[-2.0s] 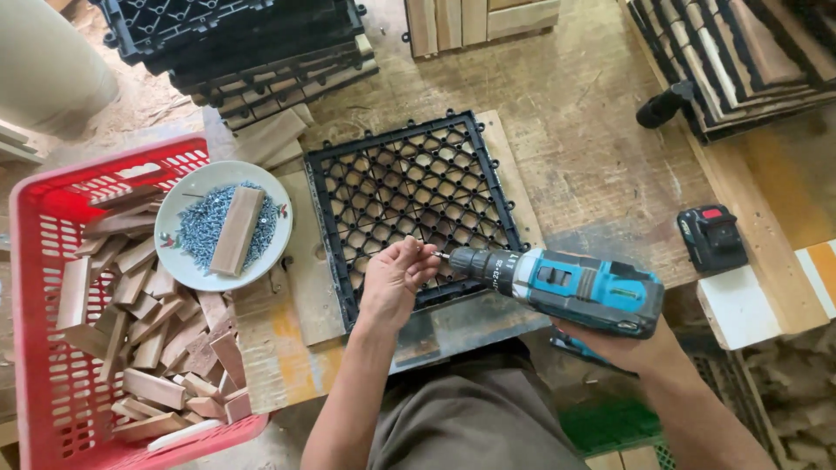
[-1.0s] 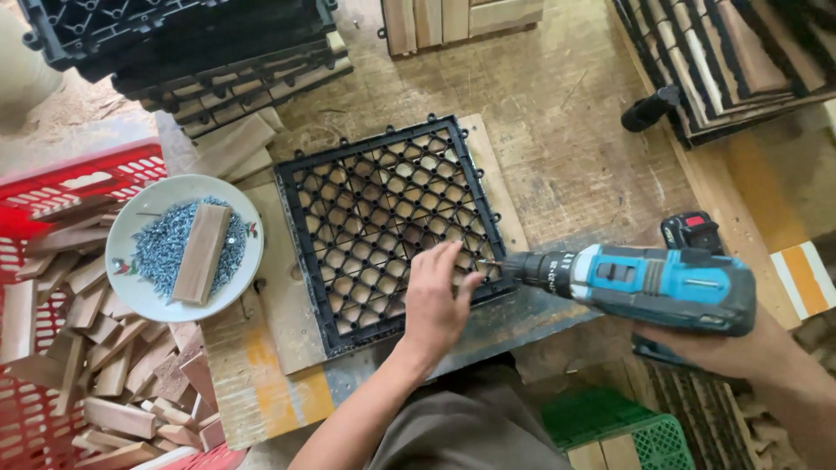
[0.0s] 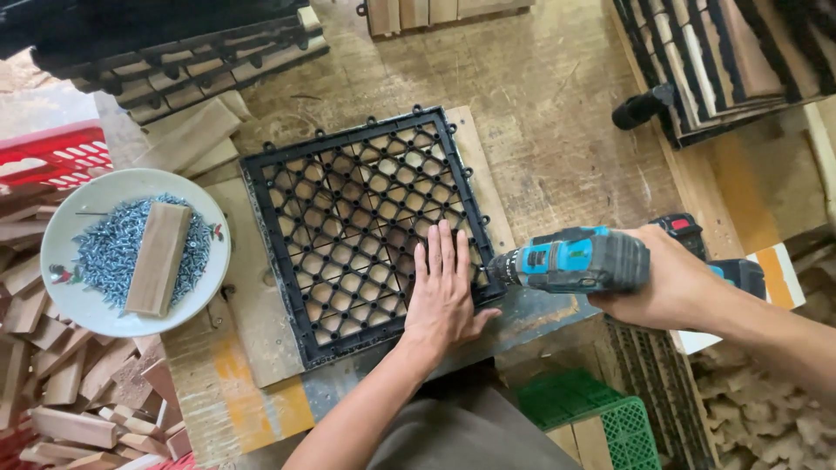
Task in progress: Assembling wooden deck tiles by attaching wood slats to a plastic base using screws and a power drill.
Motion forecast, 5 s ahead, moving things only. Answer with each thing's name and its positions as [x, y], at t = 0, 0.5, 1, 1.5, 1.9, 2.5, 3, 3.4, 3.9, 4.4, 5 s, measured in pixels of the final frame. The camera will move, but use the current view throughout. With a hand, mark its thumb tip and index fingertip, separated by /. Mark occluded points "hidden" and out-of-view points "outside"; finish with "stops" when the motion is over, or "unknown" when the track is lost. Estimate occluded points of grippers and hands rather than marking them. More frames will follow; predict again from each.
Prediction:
blue cordless drill: [581, 262] [568, 255] [566, 257] [569, 261] [580, 261] [567, 265] [569, 246] [631, 261] [558, 307] [537, 302] [469, 354]
small metal screw: hidden hidden hidden hidden hidden hidden hidden hidden hidden [116, 260] [313, 328]
left hand: [501, 312]/[461, 234] [498, 316]/[463, 234] [503, 319]/[457, 233] [527, 384]/[526, 205] [591, 292]/[600, 223] [571, 308]/[583, 232] [486, 290]/[435, 182] [401, 285]/[352, 227] [137, 278]/[106, 261] [128, 258]/[113, 254] [296, 319]/[296, 313]
right hand: [596, 296]/[596, 286] [588, 287]/[577, 262] [593, 273]/[522, 239] [591, 281]/[535, 236] [563, 292]/[549, 247] [553, 305]/[551, 262] [588, 283]/[580, 257] [598, 294]/[600, 266] [520, 331]/[529, 303] [500, 328]/[511, 288] [491, 339]/[473, 310]

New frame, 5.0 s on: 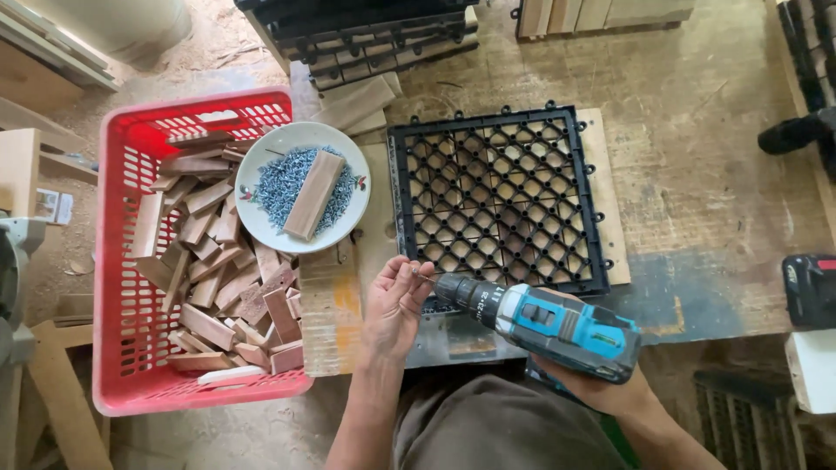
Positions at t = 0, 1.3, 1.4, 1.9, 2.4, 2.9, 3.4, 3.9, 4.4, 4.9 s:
blue cordless drill: [562, 332] [551, 284] [537, 276] [507, 268] [482, 281] [477, 284] [479, 279] [526, 257] [653, 326] [616, 335]
small metal screw: [421, 275] [428, 293] hidden hidden hidden hidden hidden hidden hidden hidden
left hand: [408, 263]/[408, 260] [443, 306]/[411, 253] [448, 307]/[429, 262] [449, 304]/[433, 263] [446, 302]/[433, 262] [430, 358]/[397, 248] [499, 337]/[447, 258] [314, 222]/[304, 204] [287, 203]/[285, 200] [285, 192]/[280, 183]
right hand: [589, 320]/[572, 293] [546, 323]/[529, 292] [549, 311]/[549, 296] [521, 295]/[524, 283] [529, 291]/[460, 264] [518, 291]/[453, 266] [509, 283]/[494, 268] [538, 303]/[532, 273] [635, 365]/[611, 313] [586, 365]/[555, 353]

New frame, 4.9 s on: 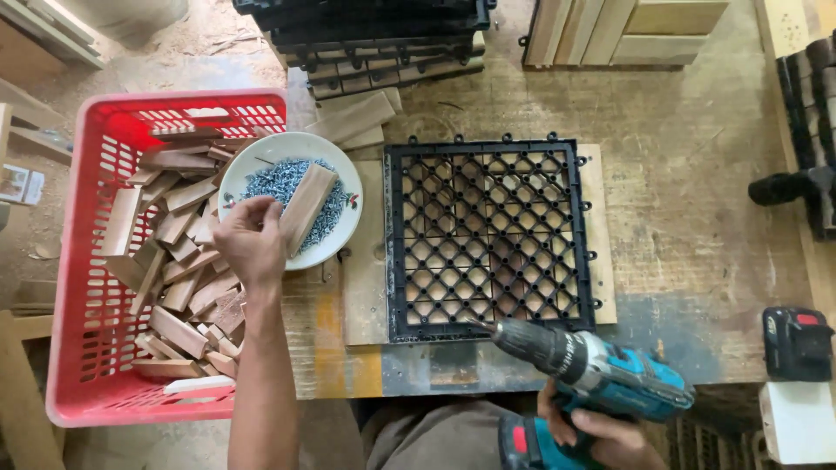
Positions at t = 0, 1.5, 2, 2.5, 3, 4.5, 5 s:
blue cordless drill: [607, 379] [739, 224] [766, 214] [717, 170] [709, 177] [654, 339] [630, 361]
small metal screw: [276, 200] [508, 217] [578, 208] [590, 186] [564, 189] [504, 280] [510, 271]
left hand: [278, 204]/[273, 195] [508, 216]/[505, 222] [580, 204]/[581, 211] [571, 243]/[529, 178] [566, 231]/[535, 162] [499, 275]/[503, 277] [506, 256]/[514, 266]
right hand: [576, 408]/[544, 391] [671, 278]/[681, 279] [721, 263]/[711, 259] [693, 218]/[696, 215] [672, 226]/[690, 234] [608, 365]/[618, 372] [599, 373]/[603, 343]

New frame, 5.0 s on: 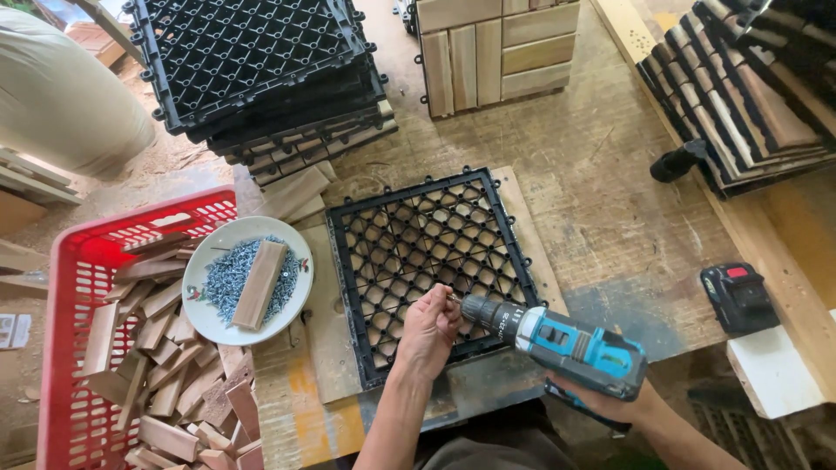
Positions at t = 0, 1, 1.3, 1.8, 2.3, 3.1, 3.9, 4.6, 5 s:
blue cordless drill: [575, 352] [569, 169] [553, 169] [531, 155] [524, 162] [550, 209] stops
small metal screw: [451, 296] [486, 205] [483, 211] hidden hidden hidden hidden hidden hidden
left hand: [443, 283]/[453, 291] [510, 242]/[468, 192] [510, 240]/[468, 192] [510, 241]/[467, 191] [511, 245]/[468, 192] [400, 199]/[397, 195] [397, 198]/[397, 204] [382, 200]/[379, 186] [381, 203]/[376, 191]
right hand: [553, 371]/[550, 342] [568, 211]/[587, 213] [557, 208]/[576, 209] [553, 186]/[571, 194] [545, 188]/[566, 191] [561, 225]/[559, 199] [409, 191]/[410, 188] [410, 193]/[412, 187] [398, 194]/[403, 193]

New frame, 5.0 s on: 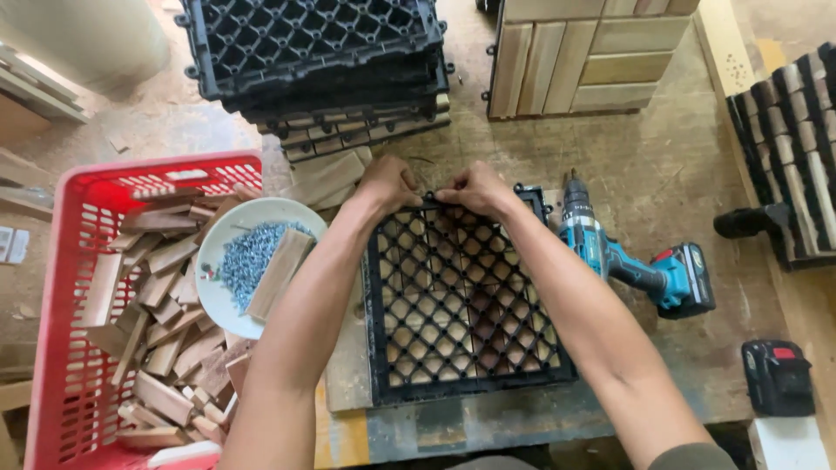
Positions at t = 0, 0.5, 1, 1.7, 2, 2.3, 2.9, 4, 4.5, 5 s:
left hand: [419, 204]/[415, 188] [417, 199]/[410, 185] [417, 200]/[409, 180] [414, 201]/[404, 183] [413, 200]/[399, 188] [414, 198]/[402, 188] [402, 195]/[404, 187] [398, 202]/[405, 191] [400, 238]/[397, 206] [408, 239]/[395, 202]
right hand: [438, 197]/[443, 194] [436, 195]/[435, 191] [419, 204]/[423, 192] [422, 204]/[420, 200] [422, 203]/[420, 194] [423, 202]/[422, 189] [417, 233]/[407, 220] [413, 242]/[399, 223] [415, 237]/[400, 219] [404, 205]/[403, 200]

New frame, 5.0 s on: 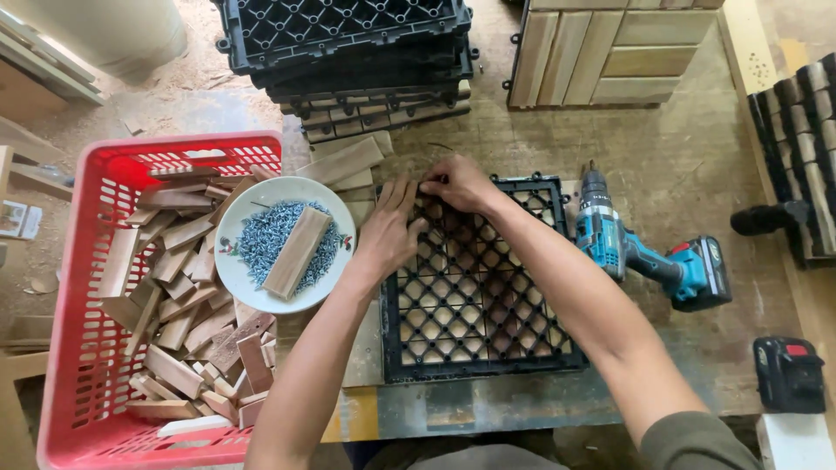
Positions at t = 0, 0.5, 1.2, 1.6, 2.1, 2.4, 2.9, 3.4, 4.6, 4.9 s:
blue cordless drill: [619, 245] [619, 245] [619, 245] [619, 245] [619, 245] [619, 245] [619, 245] [608, 244] [591, 347] [601, 356]
left hand: [425, 220]/[414, 183] [418, 211]/[398, 178] [396, 183]/[399, 177] [395, 179]/[392, 174] [384, 191]/[381, 196] [384, 194]/[379, 212] [355, 213]/[349, 197] [271, 229]/[270, 217] [421, 286]/[429, 289] [433, 297]/[434, 304]
right hand: [421, 187]/[420, 183] [421, 187]/[420, 184] [420, 183]/[422, 182] [409, 192]/[415, 182] [406, 239]/[419, 180] [406, 247]/[418, 185] [436, 241]/[447, 176] [618, 274]/[620, 211] [563, 359]/[563, 354] [572, 361]/[572, 365]

